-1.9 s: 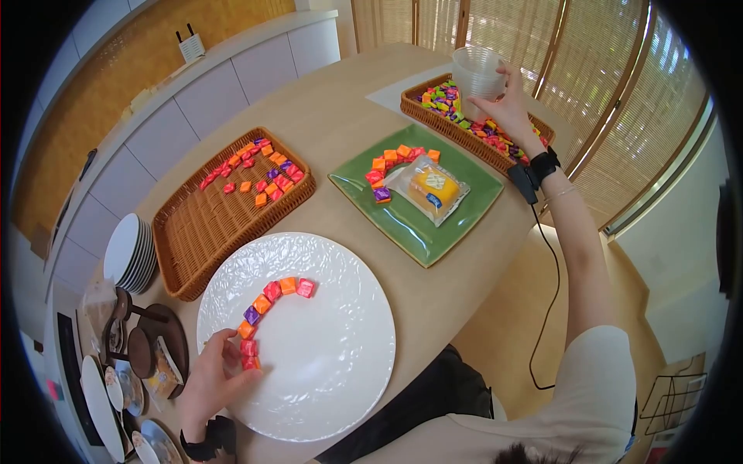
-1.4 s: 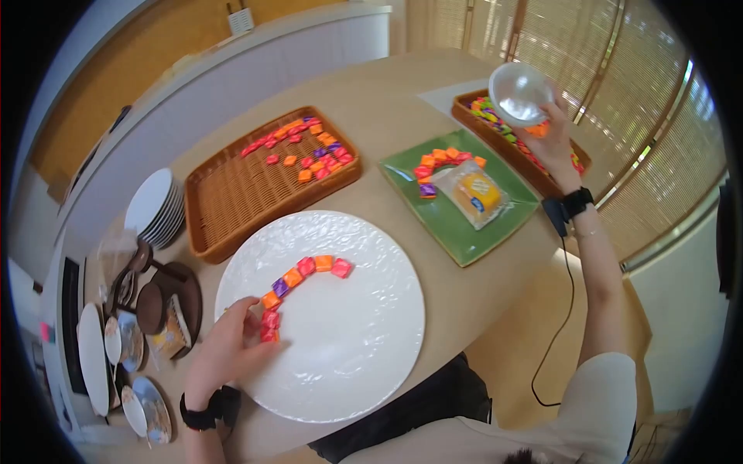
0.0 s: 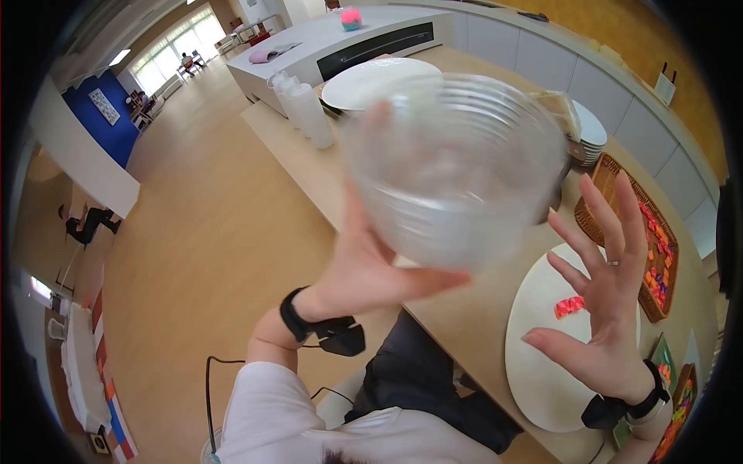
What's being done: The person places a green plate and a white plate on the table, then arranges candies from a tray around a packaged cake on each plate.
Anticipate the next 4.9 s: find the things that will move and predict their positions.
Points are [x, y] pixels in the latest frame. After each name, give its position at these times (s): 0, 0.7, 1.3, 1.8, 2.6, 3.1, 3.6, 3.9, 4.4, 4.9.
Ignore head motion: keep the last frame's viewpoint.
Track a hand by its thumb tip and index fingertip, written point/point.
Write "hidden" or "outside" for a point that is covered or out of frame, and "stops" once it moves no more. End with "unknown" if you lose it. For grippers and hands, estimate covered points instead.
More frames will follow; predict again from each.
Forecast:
stack of clear plastic cups: [455, 172] [317, 139] [322, 139] [332, 130] [339, 127] stops
floral teacup with saucer and spoon: [393, 163] [393, 163] [390, 165] [402, 168] [402, 168] [403, 168] [420, 169] stops
left hand: [448, 261]/[377, 119] [342, 164]/[288, 135] [339, 176]/[315, 153] [346, 167]/[328, 147] [342, 175]/[334, 168] [357, 184]/[354, 177] [346, 191]/[348, 207] [475, 301]/[489, 279] [511, 311]/[521, 270] [517, 308]/[527, 269]
right hand: [540, 343]/[631, 182] [477, 274]/[473, 245] [422, 184]/[424, 188] [434, 190]/[436, 194] [431, 192]/[434, 197] [429, 198]/[430, 200] [492, 157]/[484, 175] [705, 203]/[688, 185] [599, 402]/[624, 386] [594, 399]/[623, 383]

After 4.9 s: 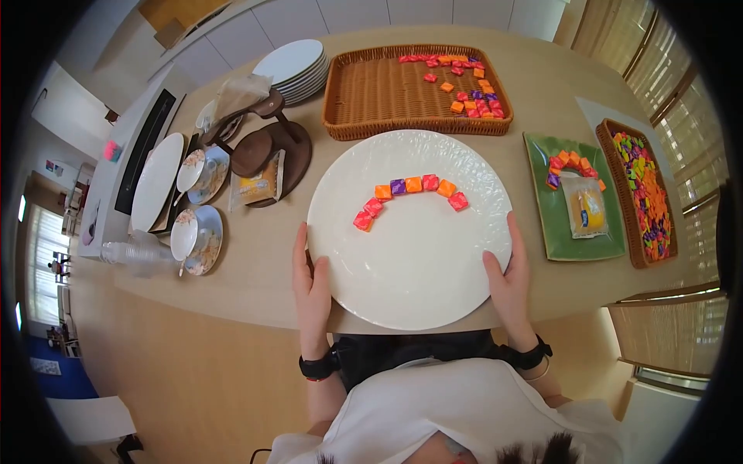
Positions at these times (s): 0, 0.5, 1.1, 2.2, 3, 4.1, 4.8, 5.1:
left hand: [322, 260]/[306, 226] [326, 268]/[305, 230] [325, 268]/[299, 230] [377, 212]/[362, 202] [333, 188]/[336, 145] [241, 144]/[250, 121] [246, 145]/[253, 123] [247, 149]/[255, 123]
right hand: [489, 254]/[509, 215] [497, 233]/[515, 203] [451, 205]/[458, 180] [450, 216]/[457, 176] [486, 245]/[490, 193] [657, 214]/[655, 202] [638, 206]/[656, 193] [636, 201]/[651, 186]

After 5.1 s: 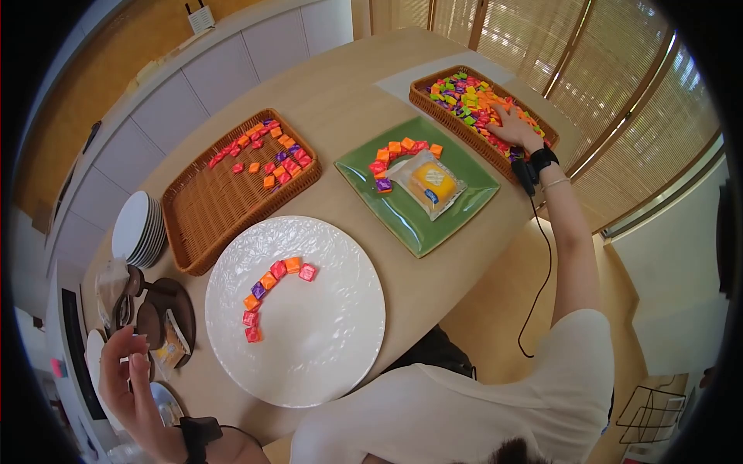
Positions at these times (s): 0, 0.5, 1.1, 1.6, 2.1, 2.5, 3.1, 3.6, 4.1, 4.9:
handful of colorful wrapped candies: hidden hidden hidden [521, 119] [450, 109] [301, 325] [297, 339] [304, 334] stops
orange wrapped candy: hidden hidden hidden hidden hidden hidden hidden [267, 355] [265, 359] [247, 327]
orange wrapped candy: hidden hidden hidden hidden hidden hidden hidden hidden [293, 322] [285, 283]
left hand: [131, 353]/[124, 329] [126, 362]/[122, 339] [128, 365]/[121, 340] [130, 371]/[122, 348] [150, 355]/[138, 332] [229, 336]/[232, 322] [265, 348]/[257, 320] [274, 369]/[275, 354] [264, 365]/[262, 354] [244, 336]/[243, 323]
right hand: [485, 129]/[493, 103] [487, 131]/[492, 110] [493, 129]/[495, 120] [511, 115]/[511, 107] [445, 95]/[430, 95] [304, 346]/[289, 339] [311, 353]/[271, 345] [315, 331]/[289, 318] [305, 327]/[292, 319] [294, 290]/[284, 277]

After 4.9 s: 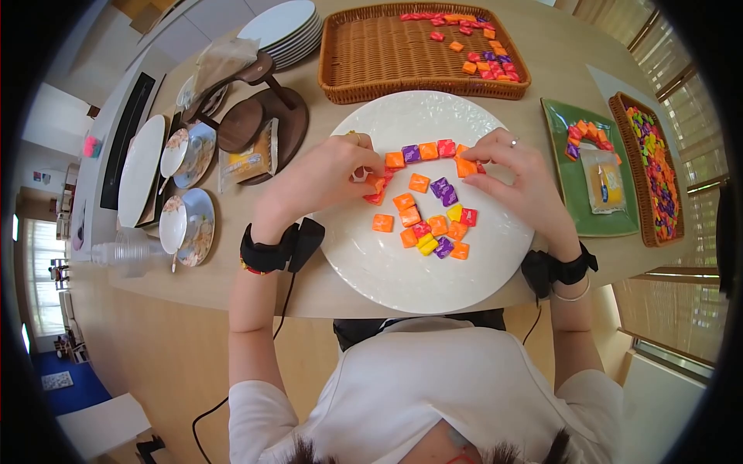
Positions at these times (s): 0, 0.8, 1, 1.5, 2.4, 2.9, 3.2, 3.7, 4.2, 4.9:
orange wrapped candy: [466, 166] [476, 158] [500, 139] [469, 156] [399, 180] [395, 189] [399, 185] [379, 124] [389, 146] [384, 167]
left hand: [367, 190]/[375, 176] [364, 162]/[380, 132] [360, 149]/[376, 133] [369, 151]/[377, 137] [333, 145]/[349, 132] [332, 151]/[348, 128] [331, 150]/[347, 126] [368, 122]/[379, 99] [348, 101]/[347, 60] [332, 95]/[334, 66]
right hand: [470, 179]/[468, 159] [481, 169]/[479, 153] [499, 149]/[499, 135] [478, 167]/[478, 152] [405, 170]/[401, 163] [410, 188]/[400, 181] [414, 186]/[409, 182] [385, 123]/[385, 113] [400, 148]/[394, 135] [407, 169]/[405, 153]

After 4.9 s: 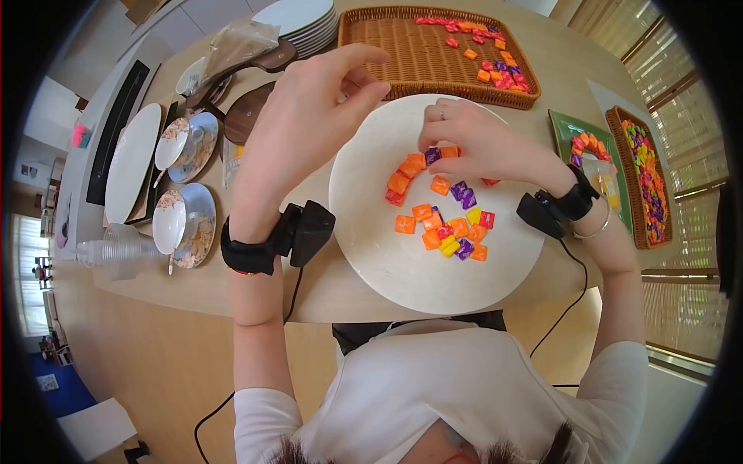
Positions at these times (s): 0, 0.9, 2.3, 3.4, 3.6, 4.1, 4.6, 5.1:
orange wrapped candy: [440, 186] [436, 145] [428, 157] stops
orange wrapped candy: [421, 212] [421, 212] [421, 212] [448, 184] [452, 151] stops
orange wrapped candy: [405, 224] [405, 224] [405, 224] [405, 224] [405, 224] [405, 224] [424, 181] [448, 127]
left hand: [378, 89]/[379, 60] [383, 91]/[384, 66] [384, 92]/[385, 66] [390, 98]/[388, 73] [394, 98]/[391, 80] [392, 98]/[388, 73] [395, 100]/[393, 74] [445, 131]/[450, 103]
right hand: [434, 172]/[432, 155] [446, 158]/[432, 142] [443, 189]/[435, 172] [463, 193]/[453, 181] [465, 153]/[459, 142] [451, 167]/[444, 155] [418, 232]/[417, 226] [460, 137]/[451, 120]

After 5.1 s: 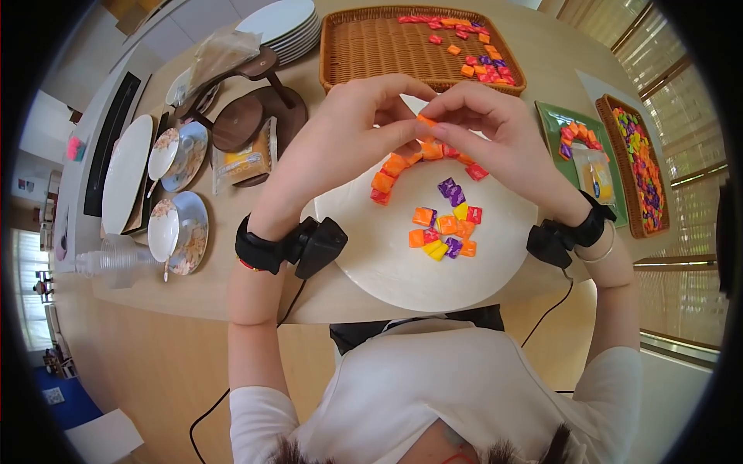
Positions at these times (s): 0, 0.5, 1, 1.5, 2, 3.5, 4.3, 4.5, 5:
orange wrapped candy: [426, 123] [459, 137] [448, 148] stops
purple wrapped candy: [456, 196] [456, 196] [456, 196] [456, 196] [456, 196] [478, 154] [464, 152] stops
purple wrapped candy: [447, 187] [447, 187] [447, 187] [447, 187] [447, 187] [447, 187] [447, 187] [446, 188] [490, 149]
left hand: [421, 128]/[426, 100] [404, 99]/[404, 64] [393, 92]/[395, 61] [398, 94]/[399, 67] [397, 96]/[397, 69] [399, 97]/[400, 72] stops
right hand: [437, 133]/[427, 116] [468, 139]/[458, 122] [457, 156]/[448, 128] [456, 162]/[451, 134] [459, 152]/[461, 137] [482, 167]/[474, 146] [471, 163]/[467, 144] [457, 196]/[454, 187] [491, 160]/[493, 141]

